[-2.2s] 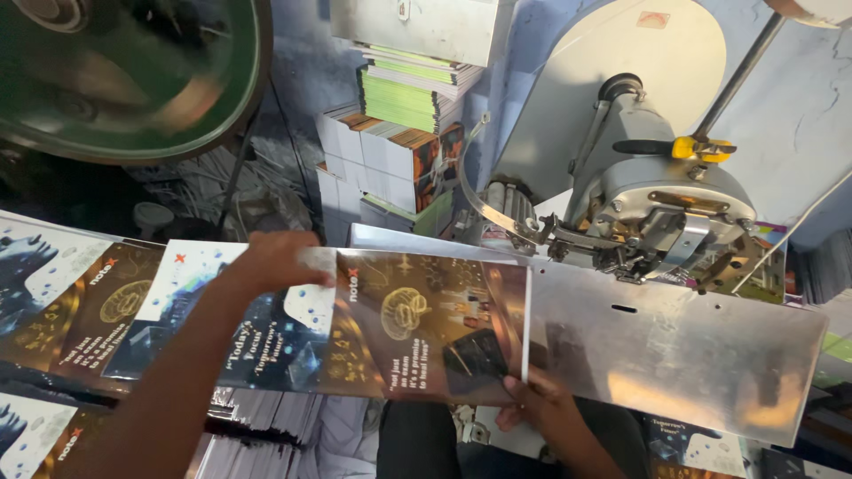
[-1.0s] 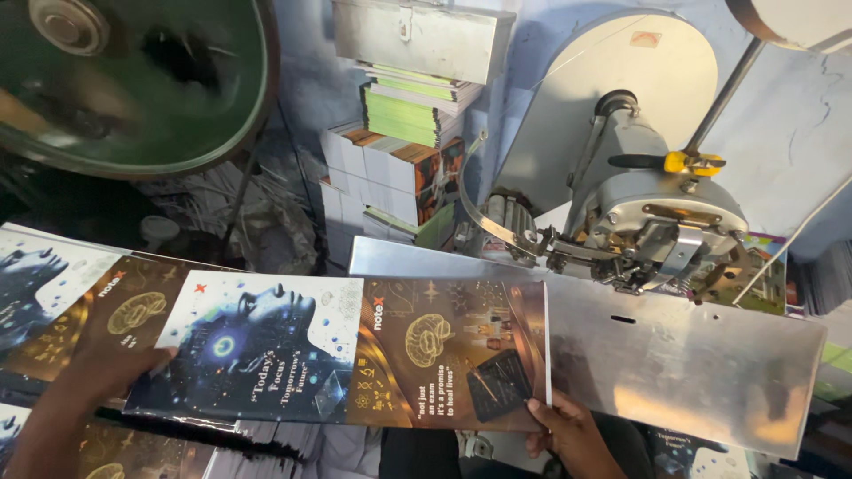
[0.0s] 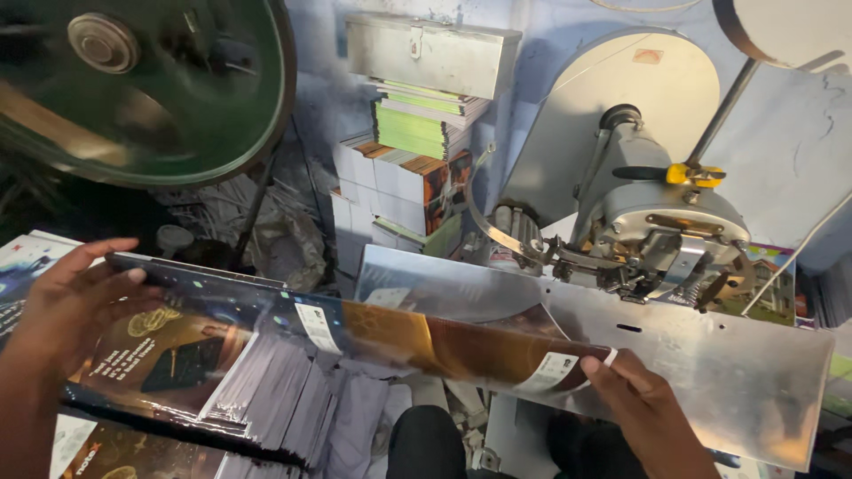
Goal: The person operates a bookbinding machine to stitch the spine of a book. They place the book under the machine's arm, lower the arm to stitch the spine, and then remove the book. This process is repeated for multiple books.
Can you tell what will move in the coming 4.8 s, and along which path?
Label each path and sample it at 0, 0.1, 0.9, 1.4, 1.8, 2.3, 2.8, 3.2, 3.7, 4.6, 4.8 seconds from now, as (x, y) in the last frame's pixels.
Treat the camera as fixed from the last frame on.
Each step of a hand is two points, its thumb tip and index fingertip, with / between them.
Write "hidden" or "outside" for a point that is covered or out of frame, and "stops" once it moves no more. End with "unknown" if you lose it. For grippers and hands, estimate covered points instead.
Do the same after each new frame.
blue and brown noteX booklet: (343, 330) (347, 333) (263, 288) (250, 241) (306, 266) (366, 302) (385, 303) (382, 303) (385, 302) (427, 328) (448, 335)
left hand: (134, 275)/(136, 246) (139, 264)/(139, 238) (69, 192)/(59, 169) (86, 170)/(72, 152) (147, 170)/(139, 156) (238, 203)/(236, 190) (259, 208)/(254, 194) (254, 200)/(252, 189) (254, 208)/(249, 194) (305, 241)/(308, 227) (319, 256)/(322, 246)
right hand: (593, 366)/(604, 382) (604, 373)/(584, 367) (508, 381)/(491, 380) (477, 315)/(452, 308) (503, 298)/(483, 294) (556, 311)/(543, 318) (573, 308)/(566, 326) (563, 309)/(568, 337) (567, 306)/(568, 328) (615, 315)/(621, 331) (636, 319)/(645, 346)

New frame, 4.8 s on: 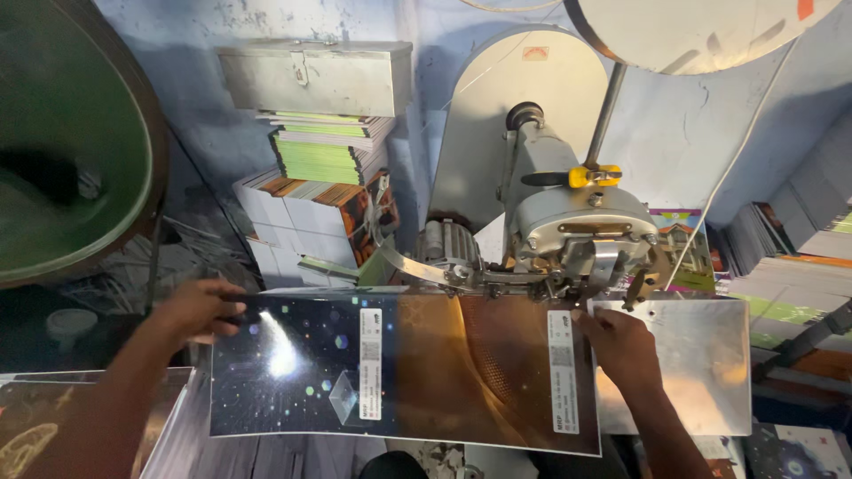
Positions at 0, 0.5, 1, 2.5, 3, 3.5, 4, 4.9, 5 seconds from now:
blue and brown noteX booklet: (394, 367) (396, 365) (402, 365) (447, 362) (469, 363) (479, 364) (504, 367) (535, 371) (534, 370)
left hand: (239, 307)/(242, 294) (243, 308)/(245, 290) (248, 311)/(248, 295) (296, 308)/(286, 293) (316, 310)/(301, 287) (326, 311)/(311, 288) (348, 313)/(331, 288) (376, 316)/(360, 292) (374, 317)/(359, 293)
right hand: (576, 313)/(590, 337) (578, 317)/(594, 331) (586, 324)/(589, 295) (632, 321)/(638, 294) (651, 320)/(654, 290) (651, 318)/(662, 291) (581, 320)/(582, 291) (615, 325)/(624, 312) (615, 324)/(624, 312)

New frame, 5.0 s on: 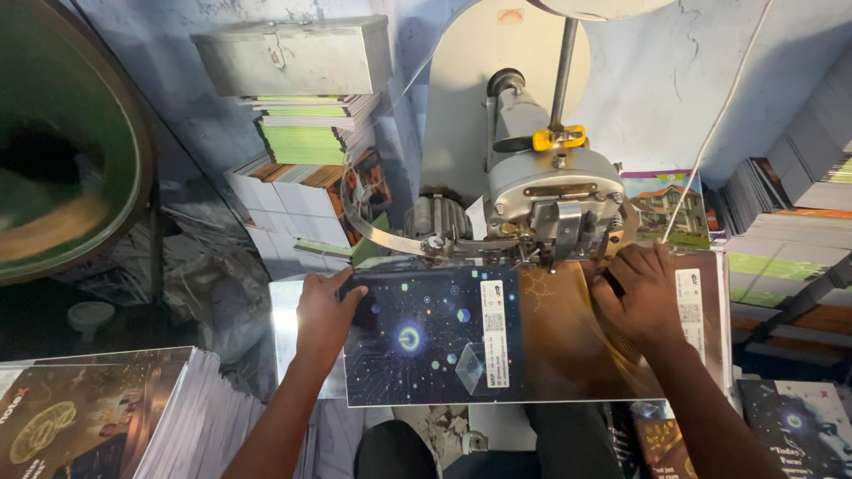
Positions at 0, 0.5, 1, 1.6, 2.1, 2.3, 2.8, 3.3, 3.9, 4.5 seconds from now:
blue and brown noteX booklet: (520, 333) (537, 332) (568, 334) (579, 333) (601, 333) (616, 332) (634, 330) (657, 329) (686, 328) (711, 328)
left hand: (363, 291)/(347, 269) (374, 293)/(355, 278) (406, 312)/(404, 292) (416, 312)/(414, 291) (439, 311)/(439, 291) (452, 312)/(452, 290) (467, 312)/(467, 287) (485, 312)/(487, 288) (509, 328)/(508, 290) (528, 335)/(527, 291)
right hand: (599, 282)/(608, 271) (559, 281)/(561, 259) (573, 284)/(589, 260) (583, 282)/(600, 271) (568, 284)/(574, 255) (559, 289)/(563, 261) (574, 286)/(577, 253) (561, 289)/(562, 256) (575, 291)/(579, 256) (596, 292)/(608, 271)

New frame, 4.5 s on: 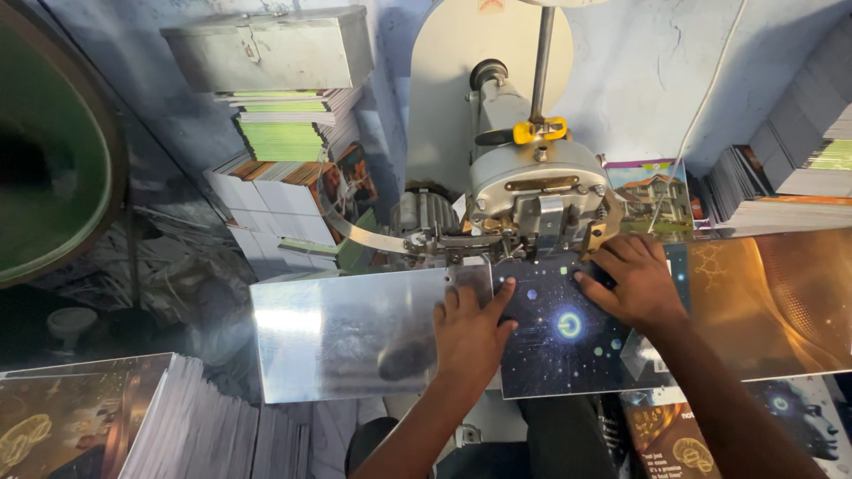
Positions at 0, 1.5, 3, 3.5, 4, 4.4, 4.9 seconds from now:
blue and brown noteX booklet: (694, 314) (721, 315) outside (736, 438) (773, 451) stops
left hand: (514, 327)/(512, 283) (520, 335)/(513, 286) (508, 334)/(502, 284) (508, 335)/(506, 285) (513, 335)/(508, 285) (511, 342)/(509, 292) (447, 364)/(446, 333)
right hand: (580, 281)/(592, 260) (715, 299)/(698, 236) outside (673, 384)/(686, 345) (692, 360)/(706, 310) (646, 347)/(667, 302) (533, 341)/(546, 295)

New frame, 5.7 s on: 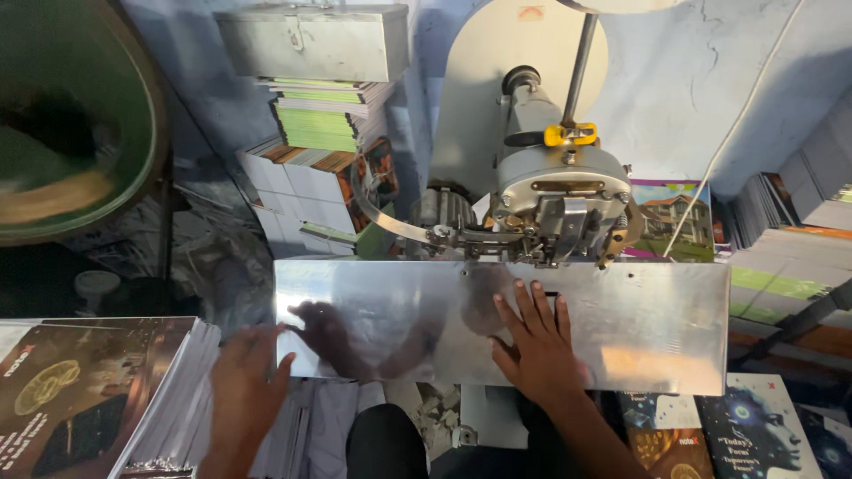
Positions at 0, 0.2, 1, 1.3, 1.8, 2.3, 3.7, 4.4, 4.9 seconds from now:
blue and brown noteX booklet: (20, 373) (20, 373) (20, 373) outside outside outside (224, 379) stops
left hand: (291, 355)/(280, 324) (242, 368)/(223, 336) (169, 448)/(124, 403) (158, 468)/(137, 421) (194, 460)/(170, 446) (237, 448)/(207, 441) (278, 304)/(262, 310) (271, 309)/(256, 313) (265, 307)/(251, 316)
right hand: (493, 344)/(500, 296) (493, 344)/(500, 296) (494, 339)/(500, 294) (490, 337)/(500, 293) (340, 420)/(342, 381) (255, 394)/(250, 411) (439, 353)/(426, 333) stops

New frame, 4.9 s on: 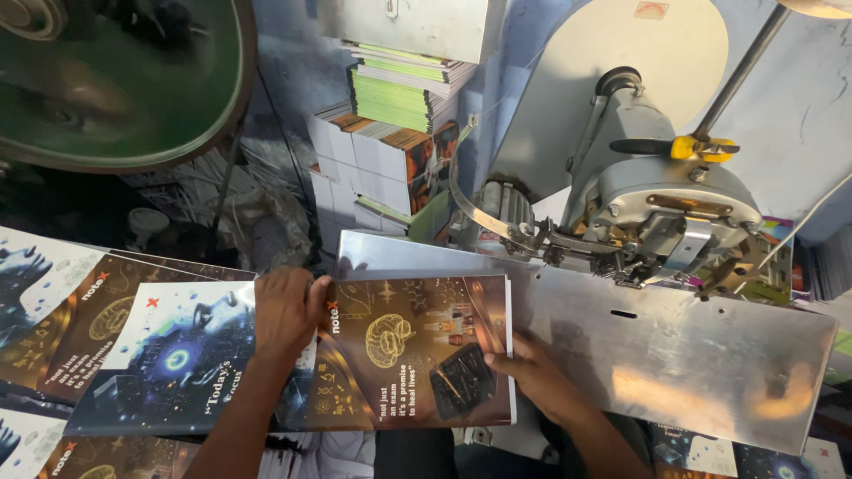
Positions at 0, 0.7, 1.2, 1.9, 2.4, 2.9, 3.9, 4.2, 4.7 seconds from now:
blue and brown noteX booklet: (317, 355) (310, 350) (310, 355) (333, 361) (333, 356) (320, 341) (295, 324) (270, 311) (225, 237)
left hand: (326, 279)/(310, 285) (323, 273)/(301, 280) (330, 281)/(308, 287) (184, 295)/(154, 277) (128, 383)/(125, 388) (36, 401)/(49, 355) (54, 271)/(36, 251) (2, 246)/outside outside
right hand: (489, 359)/(480, 336) (498, 411)/(485, 411) (499, 394)/(488, 389) (521, 393)/(512, 386) (522, 386)/(512, 375) (529, 359)/(521, 357) (564, 315)/(541, 337) (539, 359)/(508, 348) (474, 335)/(453, 318)

